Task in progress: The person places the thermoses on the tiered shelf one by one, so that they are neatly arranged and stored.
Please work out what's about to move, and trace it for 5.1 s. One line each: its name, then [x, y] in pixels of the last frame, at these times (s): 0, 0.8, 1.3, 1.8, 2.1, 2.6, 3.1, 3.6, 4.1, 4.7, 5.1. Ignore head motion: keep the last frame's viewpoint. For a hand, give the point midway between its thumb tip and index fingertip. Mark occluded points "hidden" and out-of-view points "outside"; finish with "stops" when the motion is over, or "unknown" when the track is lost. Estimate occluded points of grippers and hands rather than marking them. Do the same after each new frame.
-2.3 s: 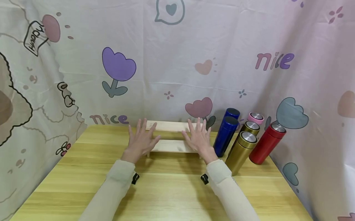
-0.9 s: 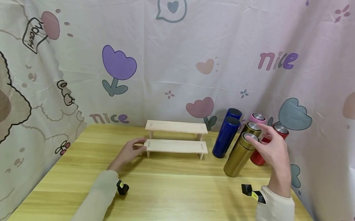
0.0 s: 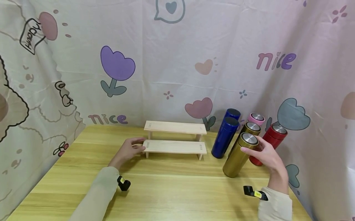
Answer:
gold thermos: [240, 155] [240, 155] [240, 155] [240, 155] [239, 155] [238, 153] [233, 151] [226, 147] [218, 139] [202, 121] [191, 115]
right hand: [243, 143] [242, 146] [242, 146] [242, 145] [241, 146] [240, 143] [235, 142] [226, 138] [217, 128] [199, 109] [188, 102]

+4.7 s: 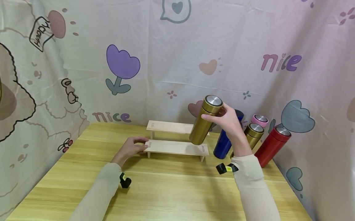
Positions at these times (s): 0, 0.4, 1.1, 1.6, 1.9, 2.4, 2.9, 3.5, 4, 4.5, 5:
gold thermos: [205, 120] [194, 114] [180, 109] [169, 106] [166, 105] [164, 105] stops
right hand: [203, 109] [192, 102] [175, 95] [164, 93] [160, 93] [157, 93] [157, 93] [157, 96] [157, 96] [159, 97] [169, 110]

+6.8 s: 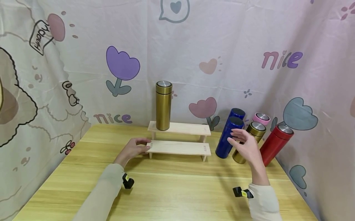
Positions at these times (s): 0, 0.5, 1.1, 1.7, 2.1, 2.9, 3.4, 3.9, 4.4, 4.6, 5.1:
blue thermos: [229, 138] [229, 138] [229, 138] [229, 138] [229, 138] [229, 138] [230, 138] [230, 133] [230, 127] [229, 126] [226, 122]
right hand: [228, 135] [234, 137] [236, 137] [232, 136] [230, 136] [230, 135] [231, 135] [231, 131] [231, 125] [231, 123] [227, 119]

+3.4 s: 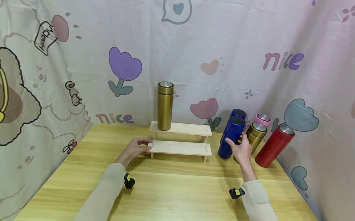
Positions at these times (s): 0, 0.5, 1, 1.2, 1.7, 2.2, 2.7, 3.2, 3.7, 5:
blue thermos: [231, 138] [231, 133] [231, 128] [231, 126] [228, 122] [224, 120] [222, 117] [216, 113] [208, 109] [192, 105]
right hand: [232, 136] [232, 131] [232, 125] [232, 124] [229, 119] [225, 116] [222, 112] [216, 109] [207, 105] [190, 101]

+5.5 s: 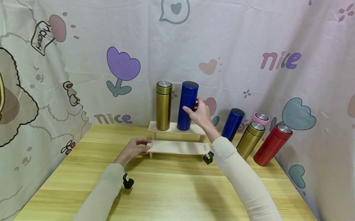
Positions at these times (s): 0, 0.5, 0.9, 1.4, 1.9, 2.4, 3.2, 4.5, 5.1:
right hand: [185, 102] [183, 102] [182, 103] [181, 103] [181, 103] [182, 103] [182, 104] [185, 108] [190, 110]

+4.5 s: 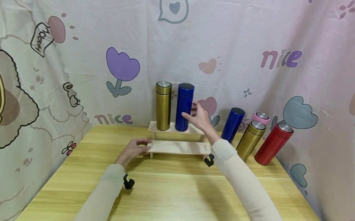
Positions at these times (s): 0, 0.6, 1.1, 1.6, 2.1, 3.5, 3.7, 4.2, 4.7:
right hand: [185, 107] [190, 110] [198, 112] [204, 115] [216, 117] [255, 117] [257, 119] [260, 125] [259, 131]

